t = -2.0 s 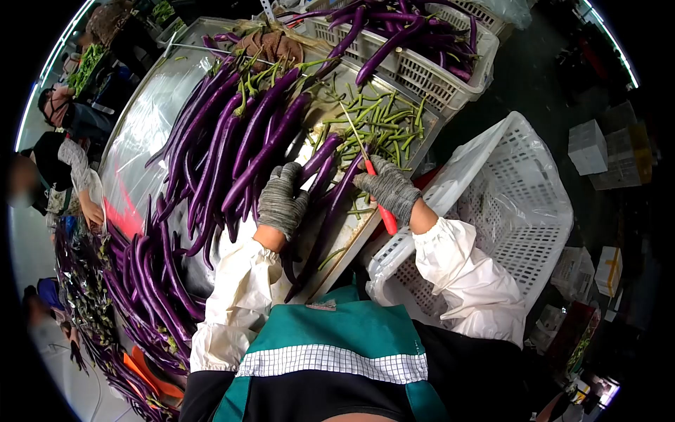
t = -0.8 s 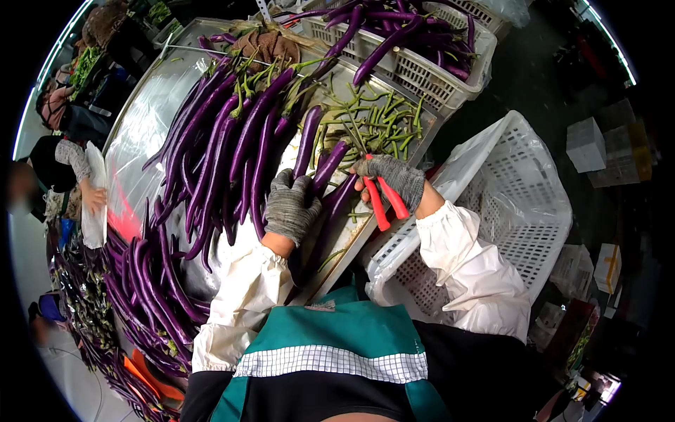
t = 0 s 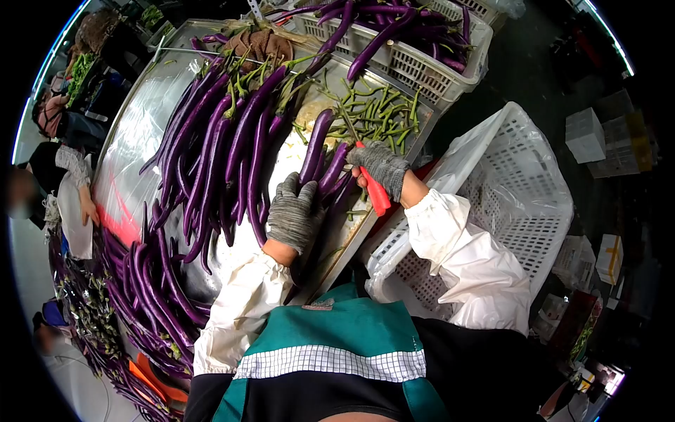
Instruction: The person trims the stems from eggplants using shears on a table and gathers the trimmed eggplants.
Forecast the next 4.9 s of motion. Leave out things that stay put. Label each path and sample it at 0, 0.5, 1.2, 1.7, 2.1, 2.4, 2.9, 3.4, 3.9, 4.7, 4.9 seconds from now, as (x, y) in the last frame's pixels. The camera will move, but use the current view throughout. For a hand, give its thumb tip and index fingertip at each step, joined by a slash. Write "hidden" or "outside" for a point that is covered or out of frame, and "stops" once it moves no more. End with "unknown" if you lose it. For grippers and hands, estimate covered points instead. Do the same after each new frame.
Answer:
red-handled shears: (362, 154) (372, 143) (371, 154) (361, 163) (363, 156) (367, 160) (367, 158) (372, 169) (386, 160) (363, 174) (361, 182)
long purple eggplant: (327, 181) (309, 188) (309, 188) (309, 188) hidden hidden hidden hidden hidden hidden hidden
long purple eggplant: (307, 174) (295, 187) (295, 187) (295, 187) hidden hidden hidden hidden hidden hidden hidden
long purple eggplant: (246, 123) (246, 123) (262, 167) (266, 184) (285, 194) (286, 196) (288, 153) stops
pair of purple eggplants: hidden hidden hidden hidden hidden (250, 148) (250, 148) (261, 152) (291, 170) (274, 183) (275, 188)
left hand: (317, 206)/(312, 181) (281, 168)/(263, 139) (257, 195)/(241, 178) (263, 216)/(250, 201) (276, 233)/(261, 215) (275, 233)/(263, 216) (257, 169)/(236, 152) (265, 173)/(241, 142) (289, 184)/(279, 154) (261, 198)/(263, 170) (263, 205)/(266, 177)
right hand: (350, 157)/(354, 158) (357, 145)/(358, 152) (358, 164)/(358, 163) (345, 170)/(350, 176) (347, 164)/(352, 168) (351, 168)/(354, 170) (355, 168)/(350, 167) (363, 187)/(360, 181) (373, 170)/(381, 144) (362, 188)/(365, 171) (362, 198)/(368, 189)

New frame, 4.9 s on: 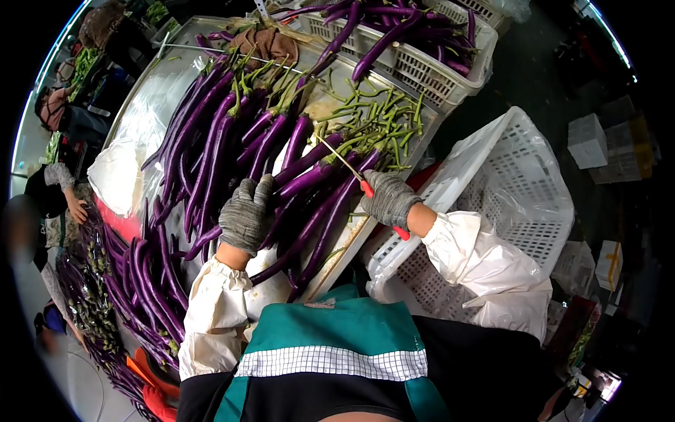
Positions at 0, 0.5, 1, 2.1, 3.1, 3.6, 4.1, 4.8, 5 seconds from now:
red-handled shears: (364, 184) (366, 183) (376, 180) (373, 173) (386, 167) (365, 181) (358, 172) (389, 160) (391, 164)
pair of purple eggplants: (277, 188) (289, 194) (278, 191) (283, 204) (306, 207) stops
long purple eggplant: (265, 148) (265, 148) (265, 148) (265, 148) (265, 152) (269, 171) (285, 180) (303, 171) (303, 171)
left hand: (266, 204)/(269, 176) (280, 213)/(282, 187) (272, 216)/(259, 181) (271, 232)/(264, 196) (271, 154)/(262, 139) (272, 171)/(267, 156) (285, 185)/(283, 167) (289, 137)/(281, 125) (284, 139)/(274, 132)
right hand: (365, 199)/(371, 190) (365, 196)/(371, 185) (369, 192)/(374, 190) (368, 183)/(373, 184) (374, 177)/(375, 179) (354, 196)/(367, 178) (346, 184)/(357, 162) (375, 170)/(373, 167) (379, 176)/(376, 172)

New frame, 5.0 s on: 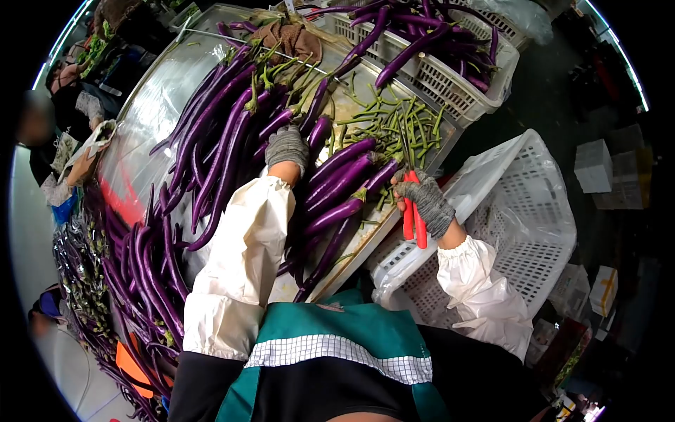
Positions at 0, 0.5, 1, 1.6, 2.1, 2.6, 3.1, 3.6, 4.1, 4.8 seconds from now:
red-handled shears: (410, 176) (417, 178) (400, 176) (392, 185) (392, 178) (394, 178) (397, 184) (383, 206) (377, 198) (374, 193)
slender purple eggplant: (309, 118) (312, 93) (311, 169) (311, 173) (319, 184) (307, 187) (304, 189) (304, 189) hidden hidden
pair of purple eggplants: hidden hidden hidden hidden hidden (228, 145) (228, 138) (245, 142) (292, 175) (292, 177)
left hand: (302, 138)/(293, 130) (297, 121)/(287, 103) (283, 191)/(280, 172) (285, 201)/(282, 182) (291, 213)/(292, 192) (290, 215)/(286, 196) (249, 147)/(223, 120) (248, 151)/(259, 107) (290, 184)/(305, 146) (291, 191)/(295, 149)
right hand: (398, 187)/(395, 182) (403, 188)/(399, 181) (385, 185)/(381, 177) (376, 196)/(375, 190) (378, 187)/(374, 182) (382, 187)/(380, 188) (386, 195)/(383, 192) (368, 220)/(377, 203) (366, 208)/(379, 180) (366, 199)/(373, 190)

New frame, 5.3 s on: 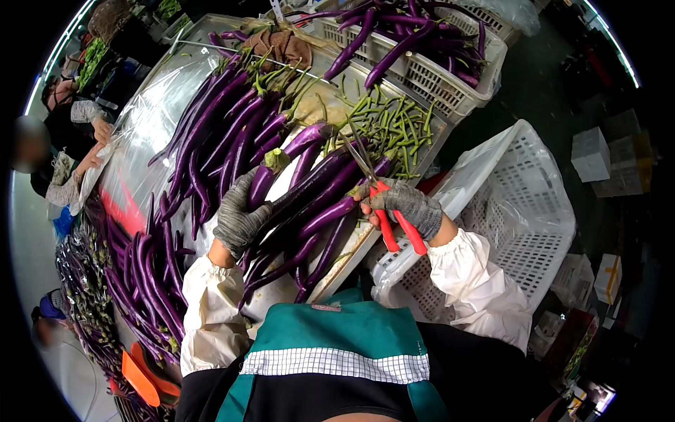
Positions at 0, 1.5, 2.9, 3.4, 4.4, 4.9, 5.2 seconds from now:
red-handled shears: (379, 188) (384, 167) (387, 188) (374, 180) (373, 177) (371, 184) (382, 188)
pair of purple eggplants: (260, 181) (279, 200) (277, 189) (277, 189) hidden hidden hidden
thick purple eggplant: (241, 146) (241, 146) (239, 123) (274, 161) (281, 185) (286, 196) (286, 196)
left hand: (266, 205)/(260, 168) (315, 212)/(292, 173) (236, 147)/(228, 124) (256, 187)/(258, 163) (265, 205)/(270, 182) (253, 151)/(251, 133) (267, 144)/(254, 133)
right hand: (372, 203)/(360, 199) (373, 176)/(368, 174) (376, 199)/(372, 195) (359, 195)/(362, 182) (361, 186)/(365, 190) (358, 197)/(357, 193) (370, 201)/(370, 197)

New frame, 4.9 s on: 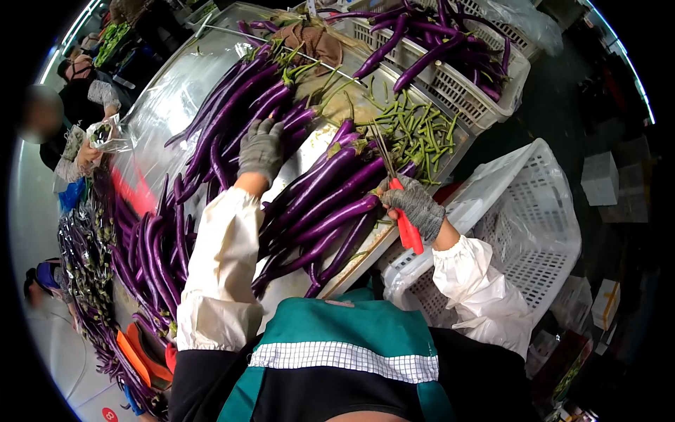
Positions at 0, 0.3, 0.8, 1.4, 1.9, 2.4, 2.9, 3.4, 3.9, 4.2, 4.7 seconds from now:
red-handled shears: (395, 186) (406, 191) (384, 184) (374, 183) (389, 186) (374, 186) (366, 179) (378, 180) (388, 181) (380, 174) (372, 166)
long purple eggplant: (280, 132) (281, 137) (290, 149) (300, 165) (305, 163) (308, 176) (307, 183) (311, 198) stops
long purple eggplant: hidden hidden hidden (306, 144) (300, 149) (306, 162) (309, 167) (304, 170) stops
long purple eggplant: hidden hidden hidden (291, 140) (291, 140) (291, 140) (291, 140) (284, 146) (292, 155) (296, 161) (299, 163)
left hand: (278, 142)/(278, 123) (293, 137)/(281, 123) (301, 155)/(296, 141) (305, 174)/(303, 155) (308, 174)/(286, 141) (305, 191)/(293, 158) (308, 199)/(296, 160) (282, 151)/(276, 142) (291, 166)/(286, 149) (293, 171)/(294, 156) (297, 173)/(298, 160)
right hand: (383, 198)/(381, 193) (394, 202)/(394, 199) (376, 195)/(389, 185) (369, 191)/(378, 186) (379, 197)/(380, 195) (362, 198)/(370, 196) (355, 189)/(364, 184) (365, 188)/(369, 192) (380, 190)/(389, 181) (375, 189)/(386, 180) (365, 181)/(374, 175)

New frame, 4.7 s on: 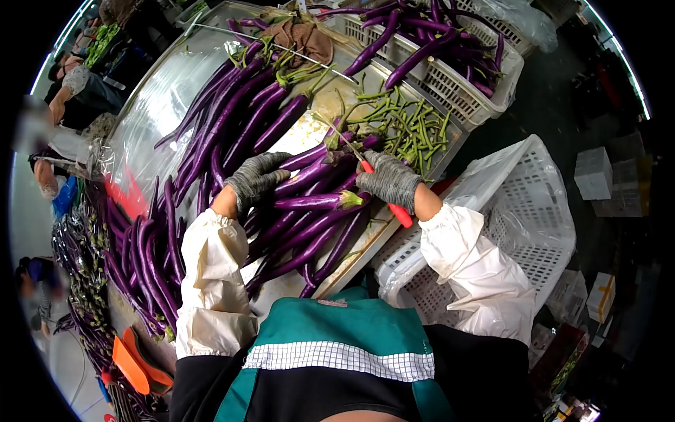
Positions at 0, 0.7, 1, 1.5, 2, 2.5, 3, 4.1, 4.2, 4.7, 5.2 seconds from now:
red-handled shears: (365, 165) (413, 190) (390, 230) (359, 231) (364, 235) (382, 246) hidden (113, 334) (115, 314) (322, 198) (423, 180)
bunch of trimmed eggplants: hidden (315, 205) (316, 206) (314, 213) (324, 207) (335, 181) (128, 192) (153, 307) (148, 303) (154, 278) (154, 278)
curved slender eggplant: (342, 245) (342, 245) (342, 245) (342, 245) (342, 245) (342, 245) (342, 245) (342, 245) (342, 245) (342, 245) (315, 209)
left hand: (289, 174)/(290, 160) (287, 174)/(290, 153) (292, 210)/(307, 156) (295, 208)/(314, 179) (300, 231)/(326, 193) (275, 271)/(289, 173) (159, 371)/(165, 357) (130, 322)/(136, 300) (123, 322)/(129, 299) (148, 210)/(162, 200) (325, 203)/(320, 192)
right hand: (358, 180)/(367, 174) (407, 183)/(401, 182) (390, 224)/(384, 215) (360, 206)/(360, 210) (368, 205)/(363, 207) (361, 214)/(348, 208) (70, 347)/(36, 304) (120, 334)/(104, 331) (122, 304)/(102, 307) (306, 205)/(302, 172) (420, 163)/(417, 152)

